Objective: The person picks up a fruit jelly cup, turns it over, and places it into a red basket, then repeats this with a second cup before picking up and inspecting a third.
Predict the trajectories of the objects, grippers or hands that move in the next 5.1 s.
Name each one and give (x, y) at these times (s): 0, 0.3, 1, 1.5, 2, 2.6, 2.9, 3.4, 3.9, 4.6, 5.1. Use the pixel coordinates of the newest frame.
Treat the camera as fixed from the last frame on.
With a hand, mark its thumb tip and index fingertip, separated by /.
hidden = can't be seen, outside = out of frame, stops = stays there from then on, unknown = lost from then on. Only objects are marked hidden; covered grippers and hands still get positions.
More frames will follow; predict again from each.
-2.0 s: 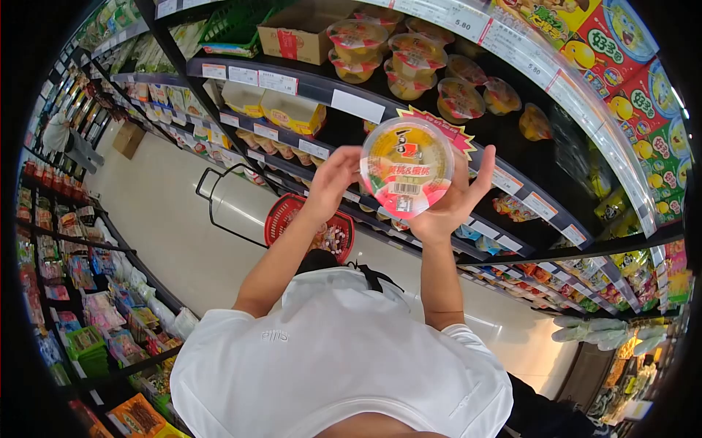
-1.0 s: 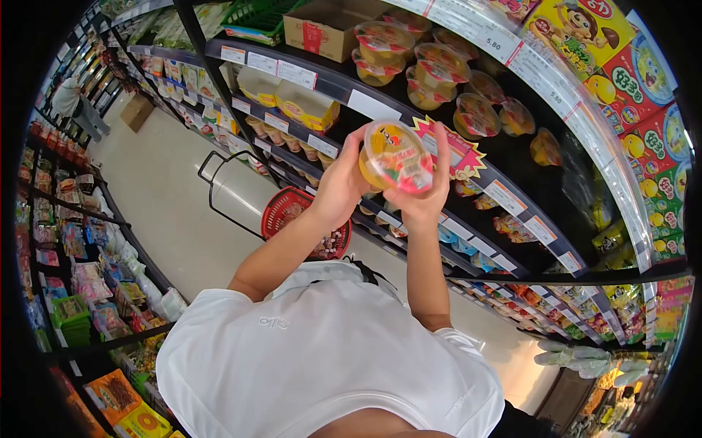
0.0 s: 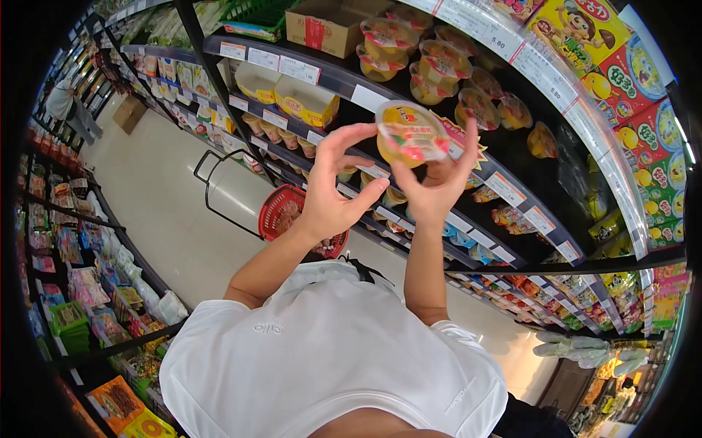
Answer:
fruit jelly cup with pink label: (411, 136) (404, 144) (409, 153) (461, 209) (430, 235) (405, 215) (389, 186) (345, 190) (299, 169) (212, 138) (189, 132)
left hand: (384, 183)/(358, 124) (381, 191)/(347, 118) (381, 182)/(357, 133) (359, 174)/(347, 133) (339, 176)/(329, 144) (356, 204)/(350, 163) (353, 224)/(331, 153) (348, 228)/(291, 151) (307, 207)/(245, 130) (224, 169)/(174, 114) (205, 157)/(172, 119)
right hand: (390, 165)/(463, 122) (377, 169)/(470, 143) (398, 186)/(425, 122) (430, 188)/(503, 203) (449, 213)/(403, 222) (393, 270)/(407, 185) (352, 216)/(390, 151) (311, 211)/(386, 150) (270, 197)/(346, 128) (208, 168)/(252, 96) (191, 171)/(205, 102)

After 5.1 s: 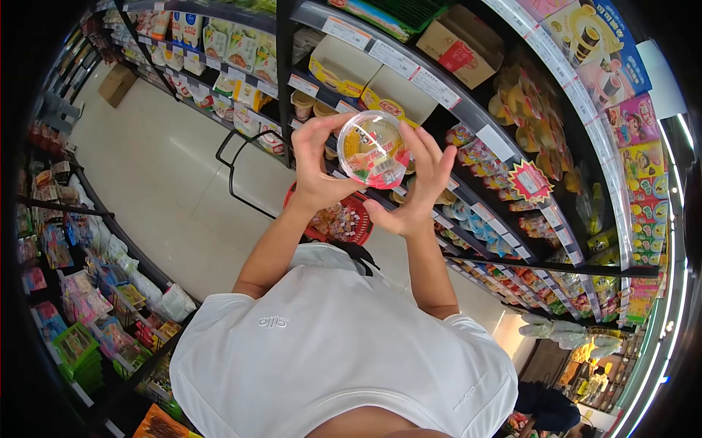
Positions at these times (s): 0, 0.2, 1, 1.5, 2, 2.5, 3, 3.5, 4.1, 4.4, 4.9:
fruit jelly cup with pink label: (374, 150) (374, 148) (375, 151) (376, 151) (384, 161) (382, 171) (385, 173) (390, 172) (396, 172) (399, 172) (389, 163)
left hand: (376, 180)/(329, 118) (377, 177)/(332, 120) (381, 180)/(338, 125) (379, 178)/(339, 124) (387, 189)/(348, 133) (390, 195)/(359, 147) (392, 193)/(368, 148) (374, 168)/(364, 139) (393, 193)/(364, 137) (400, 194)/(369, 133) (393, 192)/(364, 132)
right hand: (365, 198)/(461, 146) (357, 190)/(436, 133) (353, 195)/(408, 137) (351, 213)/(391, 155) (497, 164)/(469, 103) (452, 126)/(403, 109) (435, 140)/(392, 124) (411, 156)/(361, 147) (413, 171)/(378, 171) (452, 133)/(433, 157) (411, 169)/(427, 186)

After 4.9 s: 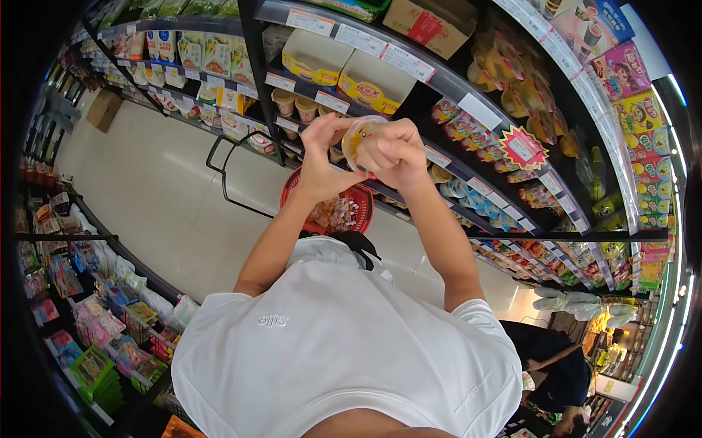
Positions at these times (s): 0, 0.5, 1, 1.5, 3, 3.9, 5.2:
fruit jelly cup with pink label: (363, 143) (370, 170) (349, 158) (342, 195) (324, 196) hidden hidden
left hand: (373, 173)/(332, 115) (373, 190)/(338, 126) (370, 188)/(340, 125) (347, 212)/(339, 168) (335, 224)/(331, 221) (262, 234)/(259, 228) (370, 226)/(364, 218)
right hand: (380, 144)/(403, 161) (364, 136)/(388, 151) (359, 166)/(375, 178) (362, 183)/(370, 169) (321, 185)/(326, 193) (372, 177)/(368, 179) (543, 144)/(560, 125)

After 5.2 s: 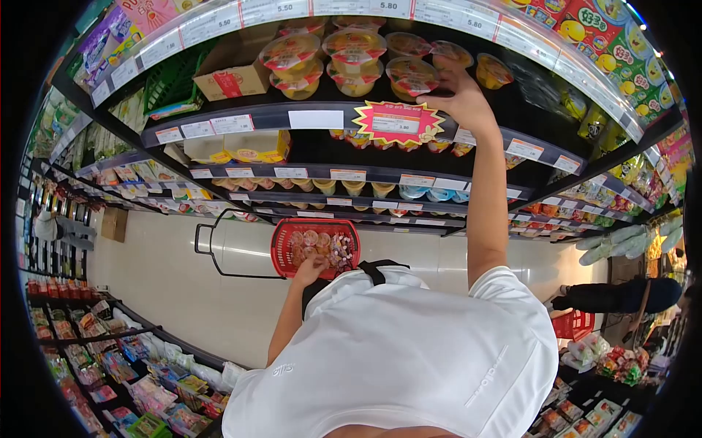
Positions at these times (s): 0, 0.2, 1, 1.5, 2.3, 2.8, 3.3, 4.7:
fruit jelly cup with pink label: (412, 76) (413, 76) (416, 76) (439, 74) (291, 206) (285, 206) (289, 209) (296, 212)
left hand: (328, 264)/(323, 257) (327, 265)/(322, 259) (322, 264)/(318, 258) (321, 253)/(317, 241) (299, 246)/(229, 185) (297, 246)/(228, 185) (303, 252)/(226, 189) (313, 250)/(230, 208)
right hand: (420, 99)/(439, 58) (416, 97)/(434, 48) (418, 95)/(437, 48) (427, 98)/(488, 51) (296, 244)/(338, 129) (290, 244)/(326, 129) (293, 245)/(333, 130) (298, 251)/(347, 139)

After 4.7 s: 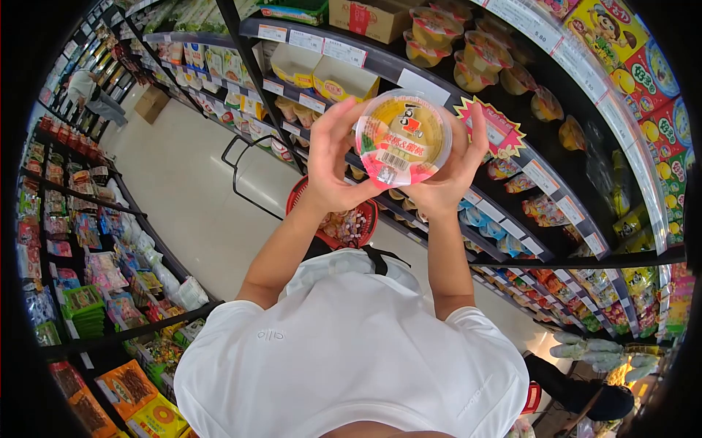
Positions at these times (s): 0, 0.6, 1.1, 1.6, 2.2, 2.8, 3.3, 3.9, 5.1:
fruit jelly cup with pink label: (403, 138) (408, 138) (411, 138) (416, 140) (416, 147) (410, 148) (413, 145) (410, 143) (398, 147)
left hand: (393, 182)/(349, 98) (389, 177)/(353, 98) (388, 174)/(361, 98) (386, 171)/(361, 94) (380, 169)/(362, 97) (377, 170)/(359, 99) (385, 173)/(365, 98) (385, 173)/(362, 95) (361, 153)/(354, 97)
right hand: (380, 175)/(474, 107) (384, 170)/(478, 106) (388, 169)/(481, 106) (392, 173)/(484, 110) (393, 183)/(482, 113) (389, 186)/(474, 112) (395, 180)/(474, 111) (392, 178)/(470, 108) (386, 184)/(454, 106)

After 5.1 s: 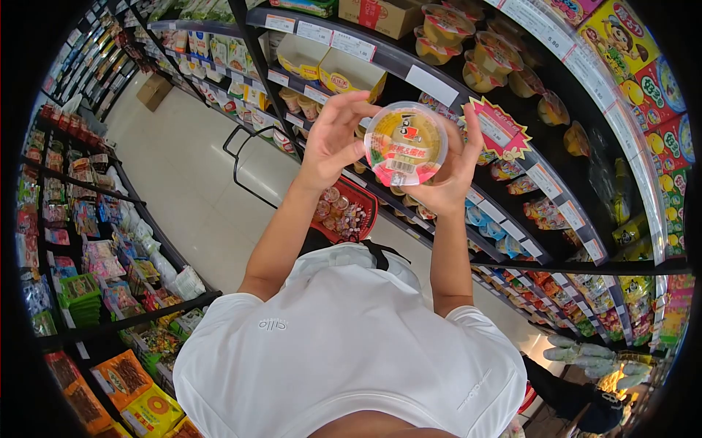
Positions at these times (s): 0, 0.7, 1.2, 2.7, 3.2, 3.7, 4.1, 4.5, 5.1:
fruit jelly cup with pink label: (406, 145) (380, 135) (316, 100) (224, 104) (234, 104) (277, 103) (305, 101) (305, 104) (302, 152)
left hand: (368, 148)/(363, 91) (339, 132)/(335, 85) (278, 120)/(286, 69) (217, 134)/(212, 84) (230, 133)/(228, 77) (269, 131)/(269, 72) (306, 131)/(285, 63) (311, 132)/(279, 73) (302, 166)/(297, 124)
right hand: (392, 181)/(463, 106) (367, 170)/(439, 94) (305, 135)/(379, 59) (218, 130)/(260, 52) (231, 129)/(273, 55) (275, 128)/(324, 66) (306, 131)/(348, 65) (318, 127)/(360, 77) (296, 165)/(326, 122)

